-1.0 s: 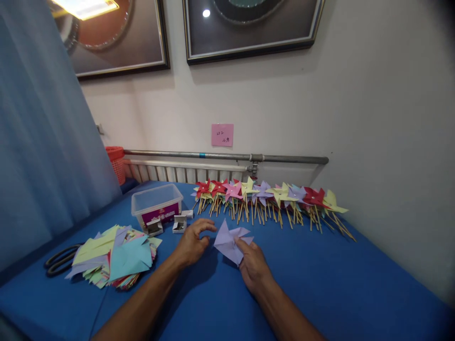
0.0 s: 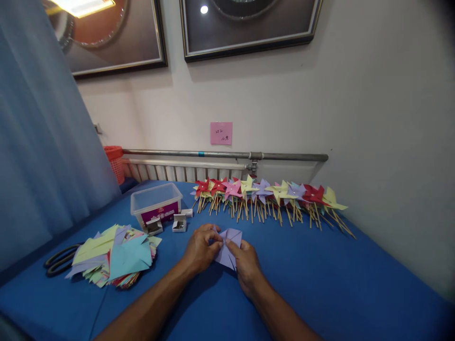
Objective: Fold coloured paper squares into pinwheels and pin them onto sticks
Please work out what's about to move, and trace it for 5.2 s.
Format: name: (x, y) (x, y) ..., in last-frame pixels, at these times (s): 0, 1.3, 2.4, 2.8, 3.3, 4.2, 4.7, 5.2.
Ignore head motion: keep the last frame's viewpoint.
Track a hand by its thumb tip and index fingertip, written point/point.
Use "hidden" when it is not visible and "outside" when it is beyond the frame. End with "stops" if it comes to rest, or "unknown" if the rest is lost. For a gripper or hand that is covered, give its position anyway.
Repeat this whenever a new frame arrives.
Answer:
purple paper pinwheel: (229, 247) (237, 240) (230, 238) (228, 238) (230, 240) (218, 236) (220, 241) (221, 241)
left hand: (219, 242)/(222, 245) (228, 246)/(230, 249) (221, 240)/(216, 241) (222, 240)/(219, 239) (227, 239)/(221, 242) (216, 235)/(216, 233) (222, 238)/(218, 237) (224, 241)/(220, 239)
right hand: (224, 237)/(222, 237) (231, 234)/(232, 235) (226, 235)/(225, 232) (224, 235)/(223, 232) (224, 237)/(224, 233) (233, 229)/(226, 233) (225, 234)/(224, 240) (221, 237)/(222, 243)

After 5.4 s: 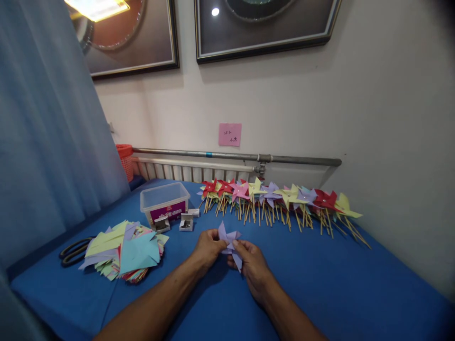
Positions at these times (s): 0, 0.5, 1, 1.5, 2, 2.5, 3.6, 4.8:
left hand: (234, 243)/(230, 241) (233, 244)/(230, 241) (228, 242)/(228, 238) (234, 245)/(232, 241) (238, 246)/(236, 243) (237, 243)/(234, 240) (221, 243)/(230, 240) (222, 233)/(226, 233)
right hand: (230, 239)/(229, 242) (238, 235)/(238, 238) (236, 238)/(236, 244) (229, 240)/(238, 238) (234, 242)/(242, 234) (230, 240)/(231, 242) (226, 249)/(231, 256) (227, 244)/(232, 251)

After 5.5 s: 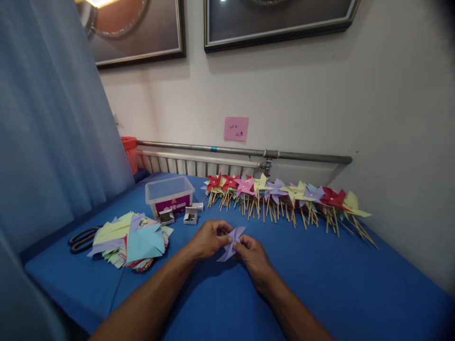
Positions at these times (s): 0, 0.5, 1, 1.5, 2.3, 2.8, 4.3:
purple paper pinwheel: (232, 242) (230, 243) (233, 241) (240, 236) stops
left hand: (230, 240)/(234, 235) (229, 240)/(231, 237) (224, 226)/(224, 221) (230, 229)/(227, 235) (193, 218)/(195, 219) (191, 221)/(193, 223) (191, 212)/(194, 215)
right hand: (229, 240)/(232, 246) (229, 239)/(230, 247) (232, 236)/(236, 244) (241, 231)/(243, 238) (242, 230)/(245, 238) stops

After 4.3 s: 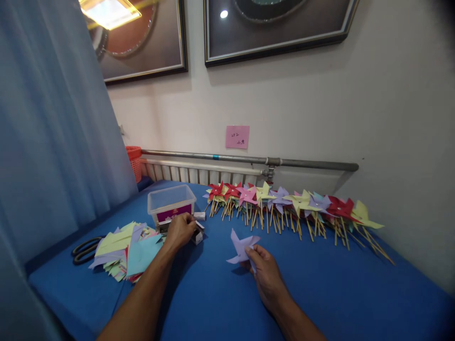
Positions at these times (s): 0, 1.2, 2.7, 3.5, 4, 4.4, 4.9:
left hand: (193, 222)/(195, 225) (217, 254)/(225, 257) (239, 252)/(238, 254) (239, 251)/(238, 254) (234, 248)/(237, 254) stops
right hand: (243, 244)/(247, 255) (246, 242)/(250, 252) (243, 243)/(244, 251) (241, 243)/(242, 249) (239, 245)/(239, 247) stops

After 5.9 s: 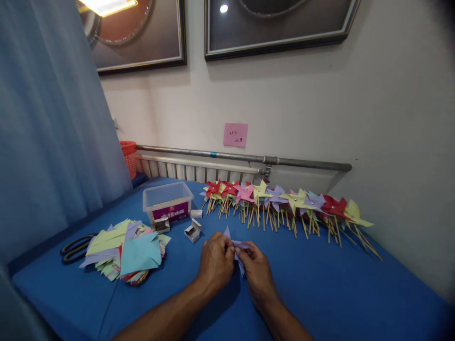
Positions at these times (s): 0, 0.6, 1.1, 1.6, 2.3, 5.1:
left hand: (228, 247)/(232, 251) (228, 246)/(231, 250) (229, 240)/(228, 238) (237, 247)/(232, 246) (241, 250)/(238, 248) (173, 182)/(172, 185)

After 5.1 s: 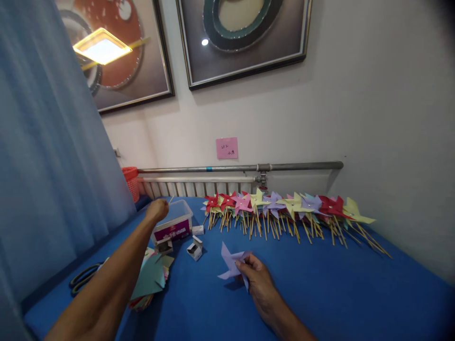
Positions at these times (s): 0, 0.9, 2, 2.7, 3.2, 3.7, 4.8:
thin wooden stick: (169, 202) (222, 249) hidden hidden hidden (223, 253) (231, 263)
left hand: (172, 203)/(171, 205) (220, 251)/(221, 255) (231, 265)/(230, 269) (233, 266)/(230, 270) (233, 266)/(230, 272) (223, 256)/(226, 252) (231, 265)/(234, 275)

